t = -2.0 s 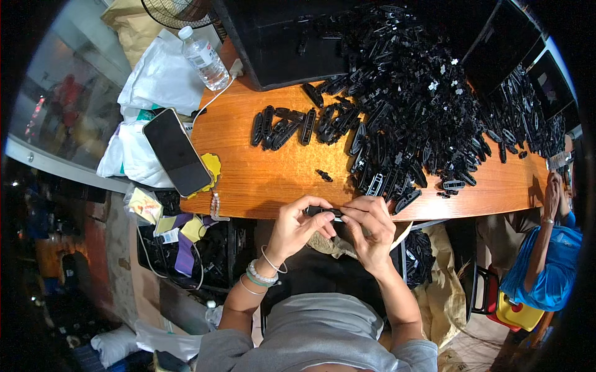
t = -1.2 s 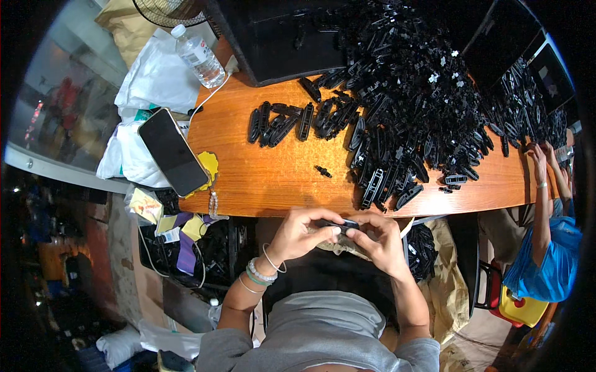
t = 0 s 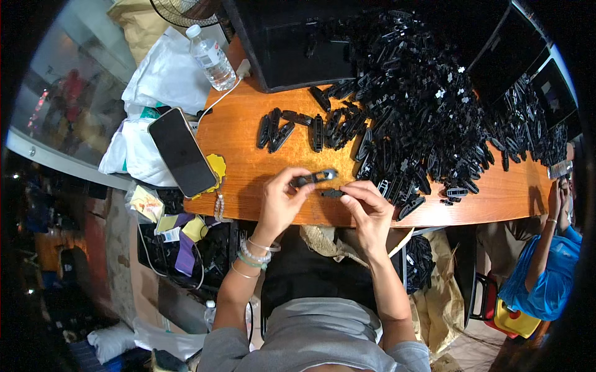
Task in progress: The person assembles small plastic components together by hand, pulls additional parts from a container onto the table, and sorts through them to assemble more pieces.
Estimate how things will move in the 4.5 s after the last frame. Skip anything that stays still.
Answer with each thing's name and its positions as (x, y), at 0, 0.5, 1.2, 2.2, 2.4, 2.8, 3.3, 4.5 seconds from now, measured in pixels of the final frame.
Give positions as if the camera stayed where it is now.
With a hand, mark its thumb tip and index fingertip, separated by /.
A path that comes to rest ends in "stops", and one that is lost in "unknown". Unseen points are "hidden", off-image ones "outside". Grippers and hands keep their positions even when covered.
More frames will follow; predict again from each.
black oblong plastic housing: (314, 178) (323, 200) (344, 233) hidden hidden hidden hidden hidden
black oblong plastic housing: (318, 133) (318, 133) (318, 133) (314, 162) (324, 182) (328, 193) (344, 213) hidden
black oblong plastic housing: (281, 137) (281, 137) (281, 137) (281, 137) (281, 137) (281, 137) (281, 137) (306, 164)
small black plastic insert: hidden hidden hidden (360, 160) (349, 175) (338, 193) hidden hidden
left hand: (309, 184)/(305, 173) (323, 206)/(323, 192) (336, 219)/(340, 220) (321, 172)/(312, 161) (330, 190)/(323, 176) (332, 201)/(333, 186) (332, 208)/(339, 203) (305, 171)/(298, 166)
right hand: (340, 197)/(338, 188) (343, 202)/(343, 195) (351, 236)/(351, 225) (364, 158)/(359, 154) (359, 177)/(352, 170) (346, 196)/(349, 187) (349, 219)/(349, 208) (373, 108)/(372, 105)

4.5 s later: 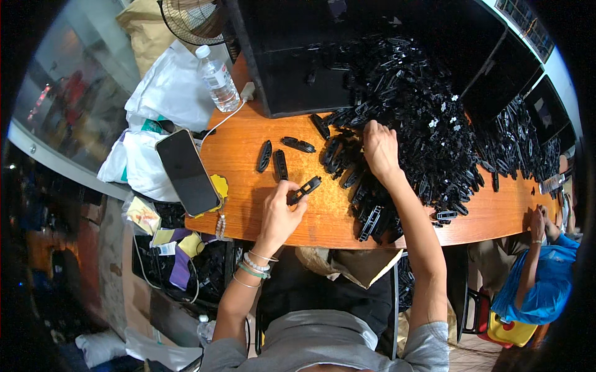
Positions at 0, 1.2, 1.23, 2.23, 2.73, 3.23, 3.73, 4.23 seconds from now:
black oblong plastic housing: (304, 190) (326, 232) (326, 231) hidden hidden hidden hidden hidden
black oblong plastic housing: (280, 165) (280, 165) (280, 165) (280, 165) (280, 165) (321, 177) (353, 227) (346, 254)
small black plastic insert: hidden hidden hidden hidden hidden (358, 215) (341, 230) hidden
left hand: (302, 196)/(296, 191) (331, 240)/(330, 223) (331, 239)/(331, 224) (366, 210)/(358, 196) (333, 188)/(331, 188) (307, 188)/(294, 165) (340, 237)/(340, 225) (329, 240)/(331, 239)
right hand: (367, 136)/(367, 133) (348, 236)/(345, 229) (349, 237)/(345, 230) (403, 197)/(397, 181) (399, 187)/(401, 177) (364, 221)/(367, 216) (353, 233)/(355, 226) (351, 264)/(353, 252)

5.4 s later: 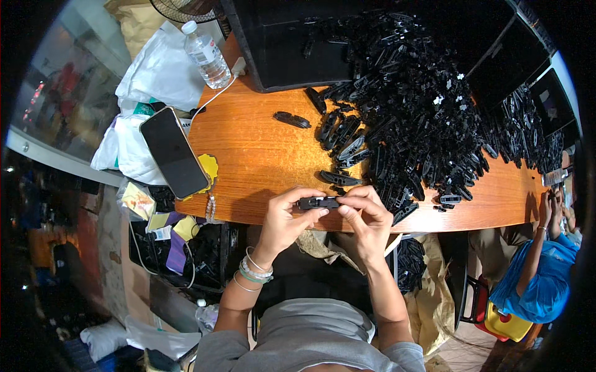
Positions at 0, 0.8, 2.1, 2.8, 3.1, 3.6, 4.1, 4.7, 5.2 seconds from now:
black oblong plastic housing: (319, 203) (328, 215) hidden hidden hidden hidden hidden hidden hidden
black oblong plastic housing: (338, 179) (338, 179) (316, 177) (315, 205) (315, 206) (349, 254) hidden hidden hidden
black oblong plastic housing: (292, 119) (292, 119) (292, 119) (292, 119) (292, 119) (292, 119) (304, 164) (310, 206) (318, 212)
left hand: (322, 210)/(321, 193) (328, 220)/(321, 206) (311, 183)/(314, 175) (317, 213)/(318, 196) (322, 215)/(322, 199) (319, 150)/(320, 133) (304, 168)/(302, 158) (317, 213)/(314, 198) (319, 218)/(312, 197)
right hand: (337, 208)/(338, 199) (349, 217)/(350, 210) (342, 185)/(343, 182) (333, 208)/(335, 198) (337, 211)/(338, 198) (367, 258)/(364, 248) (349, 173)/(348, 172) (332, 210)/(332, 202) (339, 219)/(337, 209)

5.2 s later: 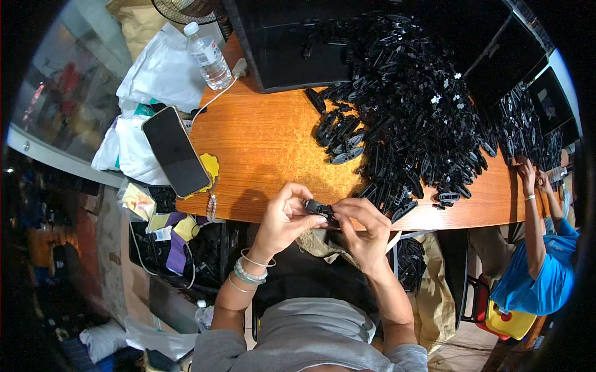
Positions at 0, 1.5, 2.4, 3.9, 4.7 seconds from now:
black oblong plastic housing: hidden (358, 199) (319, 187) (349, 235) hidden
left hand: (319, 216)/(312, 195) (361, 210)/(358, 185) (331, 197)/(322, 177) (338, 184)/(335, 178) (324, 206)/(327, 191)
right hand: (339, 216)/(337, 206) (369, 221)/(375, 215) (371, 228)/(378, 222) (362, 243)/(363, 234) (350, 211)/(352, 202)

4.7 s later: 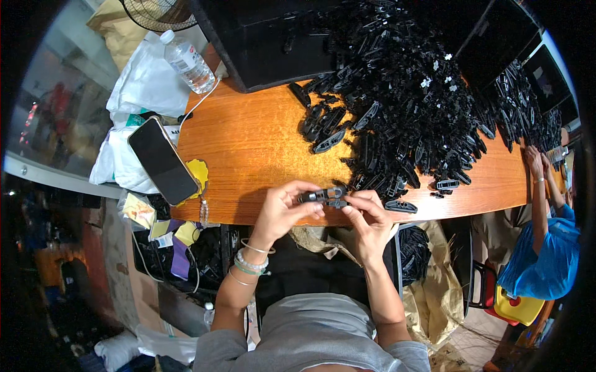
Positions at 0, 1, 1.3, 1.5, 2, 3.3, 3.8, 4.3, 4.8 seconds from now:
black oblong plastic housing: (322, 194) (332, 219) (337, 240) hidden hidden hidden hidden hidden hidden
black oblong plastic housing: (329, 141) (329, 141) (329, 141) (334, 140) (327, 167) (315, 200) (315, 203) (322, 209) hidden
left hand: (316, 203)/(318, 187) (333, 225)/(331, 215) (336, 220)/(335, 221) (330, 163)/(326, 153) (322, 168)/(322, 155) (325, 203)/(328, 189) (325, 209)/(327, 194) (325, 215)/(329, 205) (316, 137)/(311, 130)
right hand: (342, 206)/(344, 197) (344, 228)/(346, 214) (354, 244)/(352, 232) (357, 237)/(355, 225) (339, 176)/(339, 161) (339, 194)/(343, 193) (339, 201)/(343, 199) (335, 215)/(340, 205) (359, 221)/(361, 215)

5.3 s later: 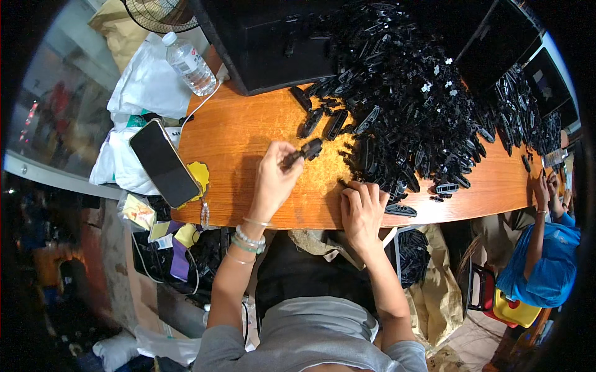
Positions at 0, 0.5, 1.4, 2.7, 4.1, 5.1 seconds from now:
black oblong plastic housing: (302, 153) (297, 185) (311, 217) hidden hidden hidden
black oblong plastic housing: (311, 123) (311, 123) (311, 123) (305, 136) hidden hidden
black oblong plastic housing: hidden hidden hidden hidden (369, 192) (354, 198)
small black plastic insert: (343, 183) (335, 188) (322, 216) hidden hidden hidden
left hand: (299, 161)/(293, 152) (298, 190)/(292, 180) (318, 223)/(316, 208) (300, 143)/(293, 135) (368, 209)/(364, 192) (356, 217)/(353, 198)
right hand: (345, 197)/(347, 190) (342, 197)/(343, 188) (334, 220)/(331, 211) (376, 209)/(379, 204) (393, 234)/(390, 227) (391, 209)/(394, 199)

